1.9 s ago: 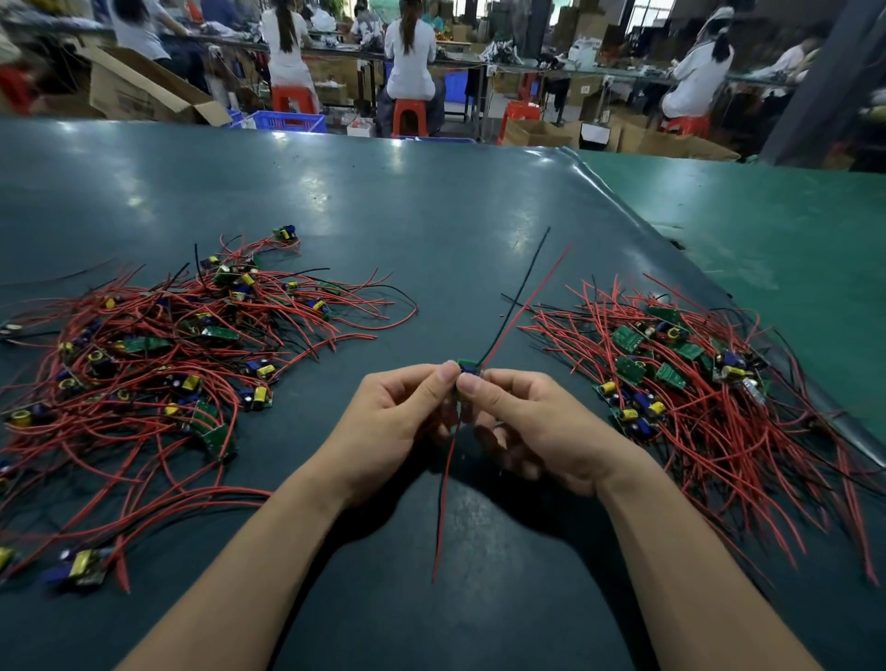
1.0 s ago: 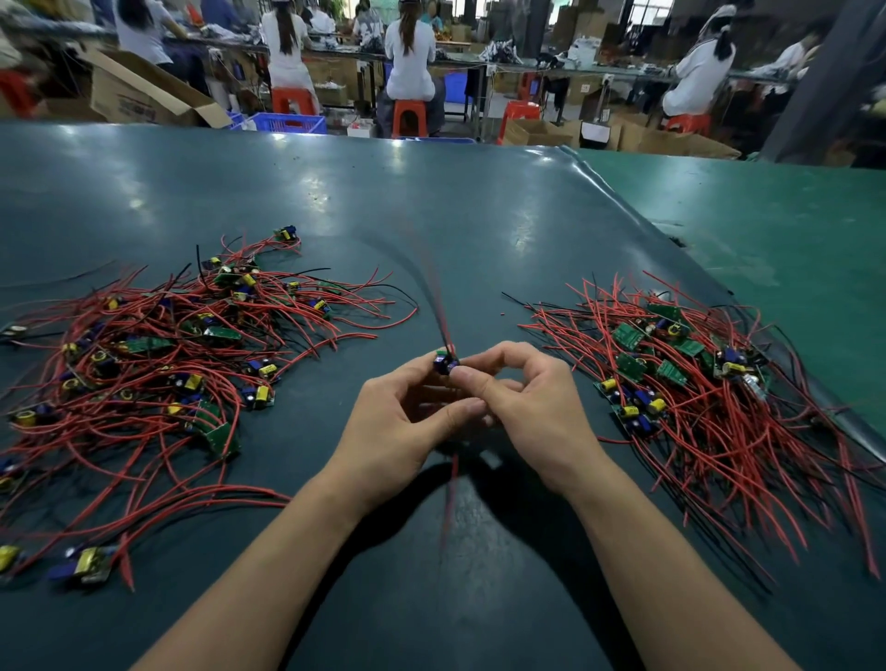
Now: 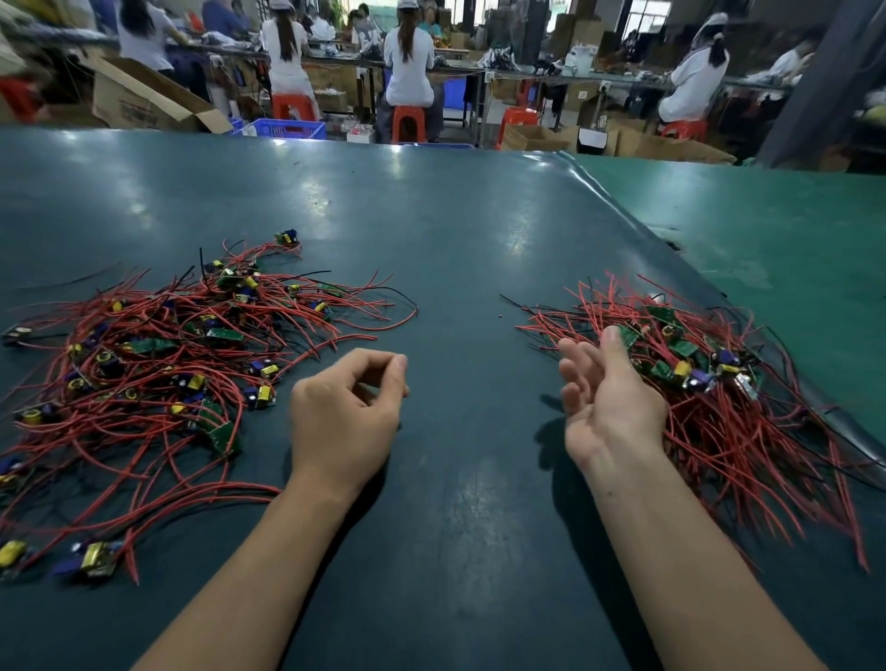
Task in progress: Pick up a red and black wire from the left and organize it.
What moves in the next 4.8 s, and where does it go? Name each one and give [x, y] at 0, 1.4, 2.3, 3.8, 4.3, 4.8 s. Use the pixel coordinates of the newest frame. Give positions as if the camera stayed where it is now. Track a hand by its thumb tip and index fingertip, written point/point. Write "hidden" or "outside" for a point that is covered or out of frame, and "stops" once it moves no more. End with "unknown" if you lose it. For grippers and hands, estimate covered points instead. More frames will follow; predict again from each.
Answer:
small circuit board with red and black wires: [260, 396] hidden [340, 363] [444, 376] [444, 377] [446, 370]
left hand: [398, 354]/[401, 367] [288, 416]/[263, 370] [338, 375]/[336, 349] [441, 377]/[434, 370] [454, 385]/[428, 386] [449, 383]/[445, 364]
right hand: [607, 325]/[583, 344] [518, 340]/[502, 362] [511, 343]/[496, 367] [461, 373]/[462, 376] [454, 370]/[451, 375] [460, 364]/[456, 369]

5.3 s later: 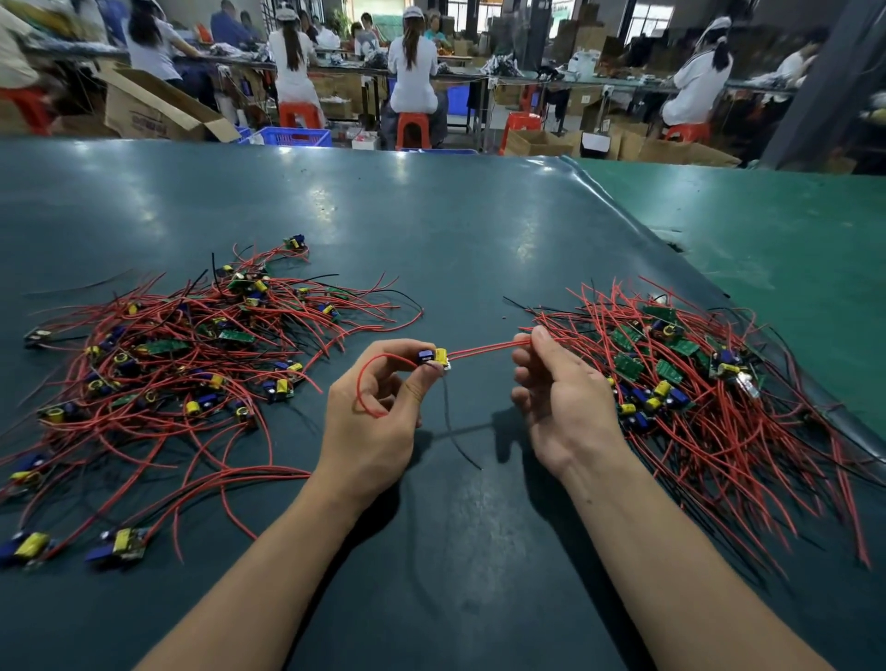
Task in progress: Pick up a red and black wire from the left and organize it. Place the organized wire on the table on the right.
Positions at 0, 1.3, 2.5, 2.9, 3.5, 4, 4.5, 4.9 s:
small circuit board with red and black wires: [435, 358] [447, 410] [453, 398] [440, 429] [441, 387] [659, 316] [662, 370] [662, 370]
small circuit board with red and black wires: [277, 387] [277, 387] [277, 387] [277, 387] [277, 387] [277, 387] [277, 387] [301, 360]
left hand: [436, 364]/[433, 351] [455, 377]/[468, 407] [454, 380]/[464, 410] [468, 414]/[459, 443] [441, 362]/[453, 363] [378, 343]/[401, 329] [415, 373]/[420, 367] [292, 375]/[272, 361]
right hand: [528, 330]/[514, 342] [470, 373]/[447, 374] [456, 371]/[441, 385] [561, 325]/[544, 339] [437, 395]/[431, 396] [624, 303]/[622, 306] [515, 342]/[513, 345] [479, 357]/[475, 358]

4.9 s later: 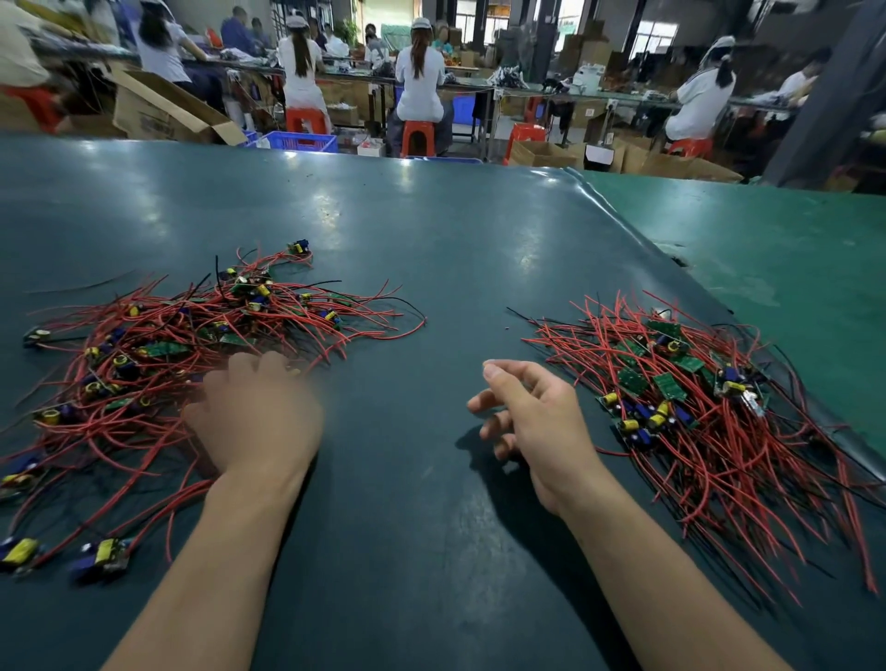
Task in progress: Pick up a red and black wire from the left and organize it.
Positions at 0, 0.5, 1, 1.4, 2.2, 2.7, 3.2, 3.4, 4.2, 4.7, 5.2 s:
small circuit board with red and black wires: [304, 369] [334, 336] [448, 390] [496, 366] [450, 382] [448, 380] [450, 393] [445, 392] [412, 403] [451, 432] [449, 459]
left hand: [294, 381]/[274, 367] [343, 347]/[326, 328] [460, 402]/[442, 372] [368, 356]/[357, 341] [438, 370]/[428, 368] [442, 374]/[434, 370] [444, 384]/[437, 380] [438, 383]/[431, 378] [416, 349]/[422, 391] [464, 393]/[480, 436] [474, 431]/[472, 471]
right hand: [484, 369]/[480, 369] [476, 368]/[470, 382] [457, 375]/[453, 383] [505, 349]/[502, 357] [486, 362]/[485, 372] [563, 338]/[545, 349] [563, 353]/[560, 323] [564, 348]/[559, 328] [494, 361]/[473, 378] [469, 378]/[451, 385] [537, 342]/[524, 369]

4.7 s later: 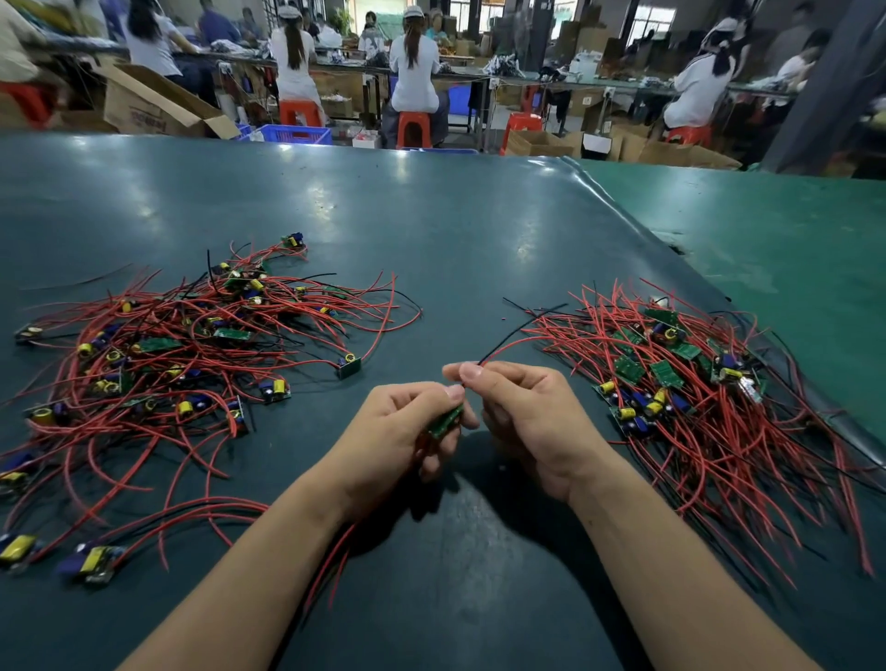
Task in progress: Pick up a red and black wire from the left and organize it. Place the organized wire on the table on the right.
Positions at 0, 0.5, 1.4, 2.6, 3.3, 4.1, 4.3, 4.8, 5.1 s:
small circuit board with red and black wires: [443, 422] [441, 449] [444, 450] [545, 327] [639, 370] stops
small circuit board with red and black wires: [347, 367] [347, 367] [347, 367] [347, 367] [347, 367] [457, 369] [467, 357] [441, 372] [457, 376]
left hand: [459, 384]/[475, 426] [468, 422]/[468, 461] [467, 418]/[472, 459] [404, 353]/[413, 335] [334, 375]/[317, 346] [448, 371]/[449, 355] [450, 363]/[447, 358] [445, 375]/[449, 373] [463, 384]/[461, 380]
right hand: [463, 368]/[446, 376] [532, 332]/[520, 359] [513, 339]/[502, 351] [544, 333]/[538, 369] [629, 332]/[586, 346] [469, 358]/[459, 372] [488, 351]/[479, 360] [458, 366]/[458, 357] [475, 360]/[470, 375]

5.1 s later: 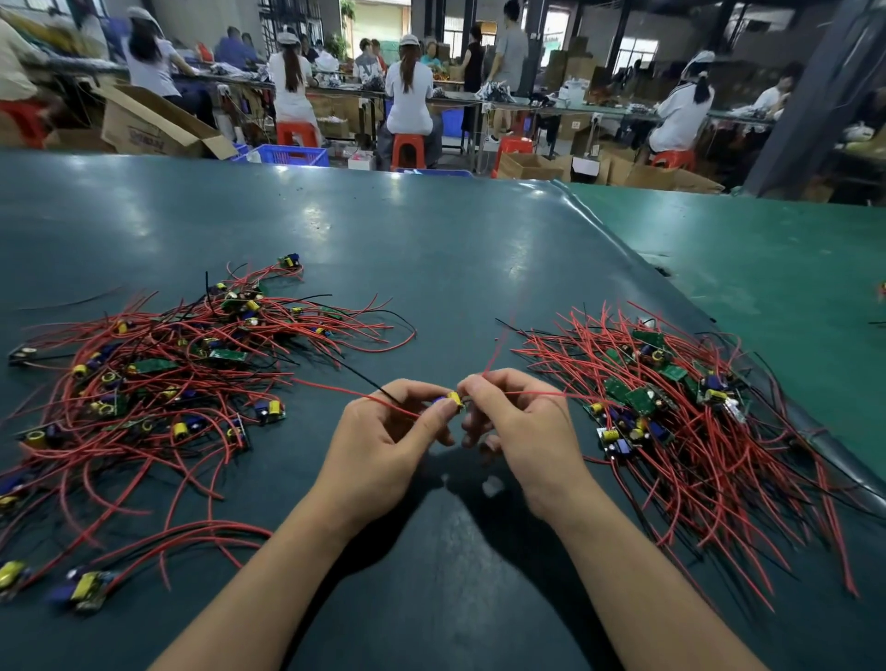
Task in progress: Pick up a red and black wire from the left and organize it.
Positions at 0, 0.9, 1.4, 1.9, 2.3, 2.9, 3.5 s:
small circuit board with red and black wires: [450, 400] [445, 392] [418, 378] [401, 448] [443, 432] [436, 464] [430, 428]
left hand: [455, 406]/[453, 402] [437, 389]/[441, 389] [413, 367]/[416, 370] [446, 381]/[443, 433] [457, 402]/[468, 436] [466, 441]/[453, 471] [450, 398]/[455, 409]
right hand: [467, 382]/[462, 396] [458, 380]/[454, 383] [550, 351]/[528, 372] [451, 387]/[433, 424] [466, 375]/[444, 395] [510, 362]/[509, 374] [435, 401]/[435, 447]

